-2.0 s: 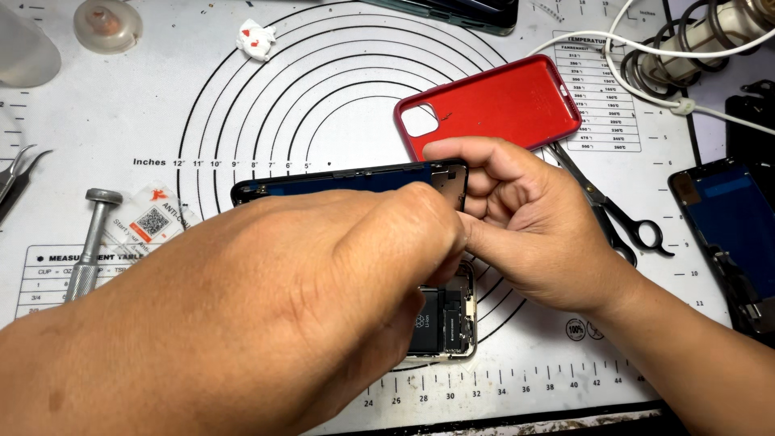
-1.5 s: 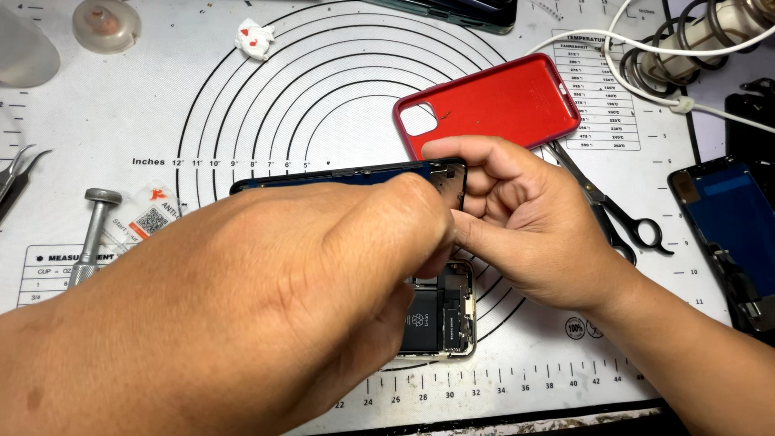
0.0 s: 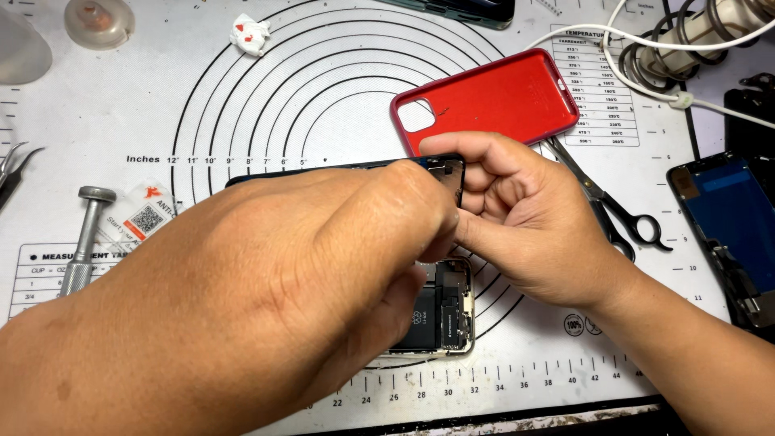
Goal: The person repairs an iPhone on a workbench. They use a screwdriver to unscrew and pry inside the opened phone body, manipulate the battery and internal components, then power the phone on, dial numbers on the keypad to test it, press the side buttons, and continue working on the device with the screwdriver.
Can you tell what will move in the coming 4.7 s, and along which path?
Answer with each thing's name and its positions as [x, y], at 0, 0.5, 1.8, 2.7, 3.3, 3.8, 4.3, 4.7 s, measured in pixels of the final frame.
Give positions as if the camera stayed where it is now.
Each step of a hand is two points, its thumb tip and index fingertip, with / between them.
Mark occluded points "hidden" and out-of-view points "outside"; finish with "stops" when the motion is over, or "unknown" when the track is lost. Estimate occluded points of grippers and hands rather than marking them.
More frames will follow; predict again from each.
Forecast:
iPhone: [426, 281] [365, 265] [359, 290] [365, 282] stops
black screwdriver with red cap: hidden [380, 225] [450, 26] [284, 246] [283, 251] [287, 251] [290, 253] [282, 251]
left hand: [397, 286]/[415, 249] [392, 266]/[403, 183] [468, 54]/outside [320, 263]/[250, 186] [315, 273]/[229, 189] [320, 275]/[237, 189] [319, 275]/[235, 193] [318, 274]/[232, 184]
right hand: [439, 216]/[421, 151] [441, 221]/[426, 150] [440, 268]/[422, 240] [451, 265]/[446, 261] [431, 282]/[445, 264] [429, 280]/[442, 262] [426, 278]/[443, 261] [428, 282]/[443, 253]

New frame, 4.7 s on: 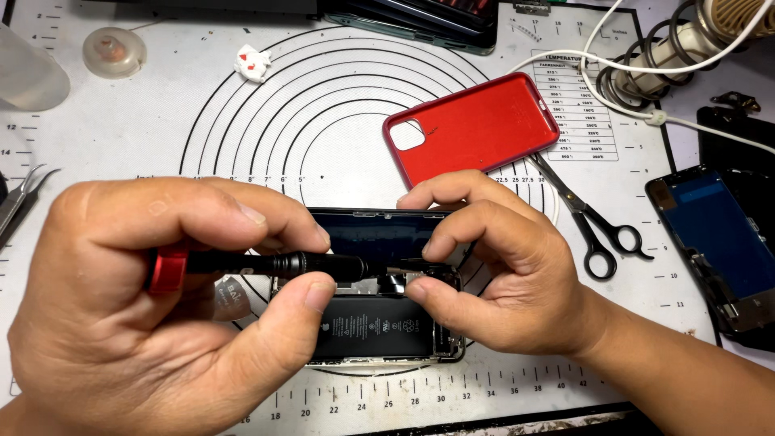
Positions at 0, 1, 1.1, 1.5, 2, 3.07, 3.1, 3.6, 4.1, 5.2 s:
iPhone: [361, 289] [360, 290] [360, 290] [362, 279] [377, 277] [379, 279] [379, 279] [382, 279] [376, 283] [365, 290]
black screwdriver with red cap: [281, 264] [286, 267] [286, 268] [276, 297] hidden hidden hidden hidden hidden [296, 275]
left hand: [315, 285]/[237, 205] [316, 284]/[243, 218] [318, 286]/[245, 220] [331, 322]/[278, 251] [374, 329]/[358, 311] [382, 328]/[364, 302] [382, 327]/[363, 302] [372, 327]/[372, 304] [354, 326]/[349, 290] [340, 298]/[300, 240]
right hand: [419, 292]/[432, 264] [412, 291]/[427, 274] [412, 291]/[428, 267] [420, 287]/[395, 233] [404, 279]/[392, 219] [397, 279]/[387, 218] [397, 279]/[387, 219] [398, 281]/[386, 220] [413, 286]/[418, 274] [412, 292]/[425, 275]

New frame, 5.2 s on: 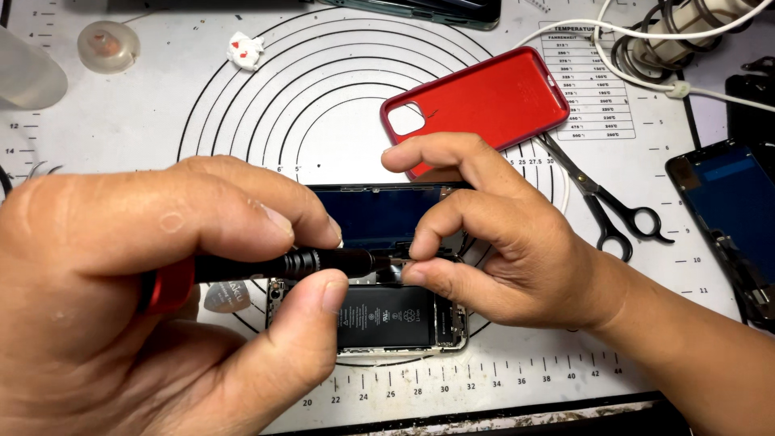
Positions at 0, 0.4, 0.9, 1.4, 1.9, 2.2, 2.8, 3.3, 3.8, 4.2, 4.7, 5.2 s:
iPhone: [363, 279] [363, 280] [367, 270] [402, 244] [403, 243] [405, 240] [316, 192] [316, 189] [304, 186] [331, 184] [378, 183] [339, 184]
black screwdriver with red cap: [281, 264] [285, 263] [266, 287] hidden hidden hidden hidden hidden hidden hidden hidden hidden
left hand: [329, 287]/[282, 227] [332, 292]/[287, 234] [340, 292]/[295, 219] [367, 308]/[388, 278] [376, 309]/[401, 255] [370, 319]/[400, 281] [408, 306]/[411, 302] [408, 301]/[406, 302] [412, 305]/[410, 306] [423, 306]/[420, 287] [411, 343]/[390, 309] [425, 325]/[387, 308]
right hand: [412, 281]/[426, 262] [409, 282]/[426, 261] [417, 284]/[398, 225] [392, 268]/[384, 197] [393, 271]/[385, 196] [394, 271]/[383, 200] [402, 250]/[379, 199] [392, 276]/[383, 203] [401, 240]/[386, 193] [397, 243]/[385, 196] [399, 230]/[385, 193] [380, 234]/[370, 192]

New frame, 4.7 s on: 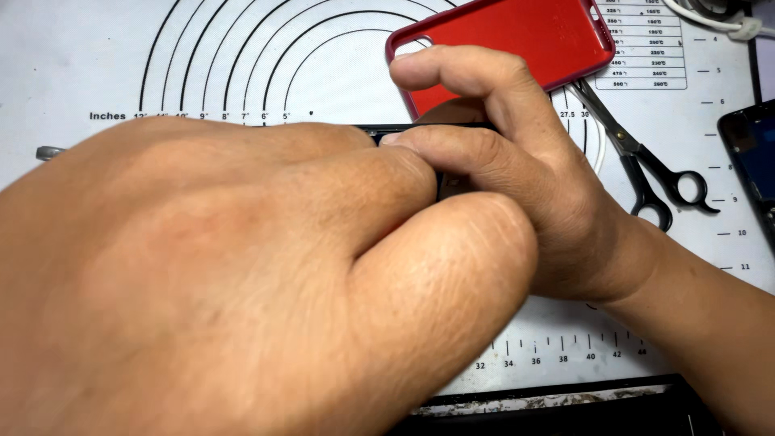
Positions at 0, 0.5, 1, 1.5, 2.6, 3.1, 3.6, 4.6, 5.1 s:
iPhone: [381, 130] [334, 131] [320, 134] [322, 131] [367, 256] [357, 233] [371, 248] [367, 245] [365, 243]
black screwdriver with red cap: hidden hidden [398, 254] hidden hidden outside outside [252, 103] [248, 101]
left hand: [422, 326]/[396, 284] [439, 304]/[391, 282] [431, 311]/[404, 285] [432, 309]/[392, 283] unknown
right hand: [406, 189]/[390, 142] [383, 194]/[372, 140] [390, 192]/[376, 142] [392, 190]/[374, 144] [403, 273]/[395, 180] [409, 279]/[411, 212] [427, 248]/[437, 217] [429, 206]/[455, 175] [430, 204]/[455, 174]

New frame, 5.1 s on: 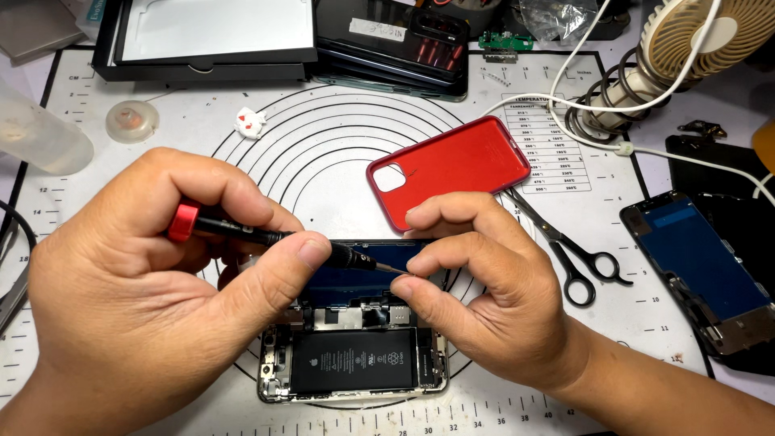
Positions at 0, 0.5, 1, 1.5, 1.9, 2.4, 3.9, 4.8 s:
iPhone: [351, 325] [352, 325] [354, 292] [341, 280] [339, 282] [339, 293] [351, 341] [334, 319]
black screwdriver with red cap: [276, 240] [276, 247] hidden hidden hidden [328, 392] [185, 247] hidden
left hand: [305, 246]/[269, 212] [307, 256]/[269, 216] [352, 365]/[350, 327] [393, 350]/[373, 356] [388, 361]/[372, 359] [370, 373]/[358, 359] [222, 231]/[185, 146] [356, 239]/[368, 229]
right hand: [399, 293]/[415, 271] [396, 302]/[419, 257] [383, 325]/[380, 246] [373, 312]/[371, 247] [370, 313]/[368, 251] [371, 317]/[367, 252] [408, 317]/[388, 305] [397, 359]/[389, 337]

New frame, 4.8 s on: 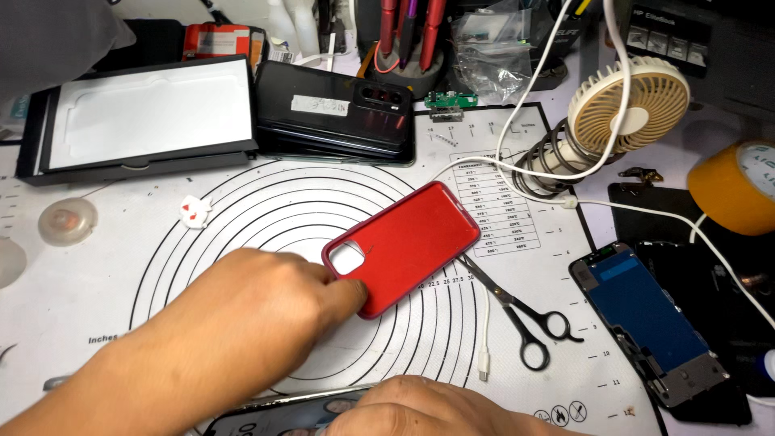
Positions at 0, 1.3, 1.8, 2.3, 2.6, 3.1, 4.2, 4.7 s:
iPhone: [291, 418] [303, 415] outside outside [325, 435] outside outside [203, 400]
black screwdriver with red cap: hidden hidden [185, 320] [107, 351] [87, 368] [49, 434] stops
left hand: [313, 320]/[324, 308] [323, 338]/[341, 325] [198, 345]/[209, 302] [137, 360]/[132, 305] [129, 357]/[106, 326] outside/[252, 419] outside/[257, 393] outside/[195, 261]
right hand: outside/[347, 430] outside/[348, 433] outside outside outside/[359, 427] outside/[344, 393] outside/[323, 386] outside/[278, 316]

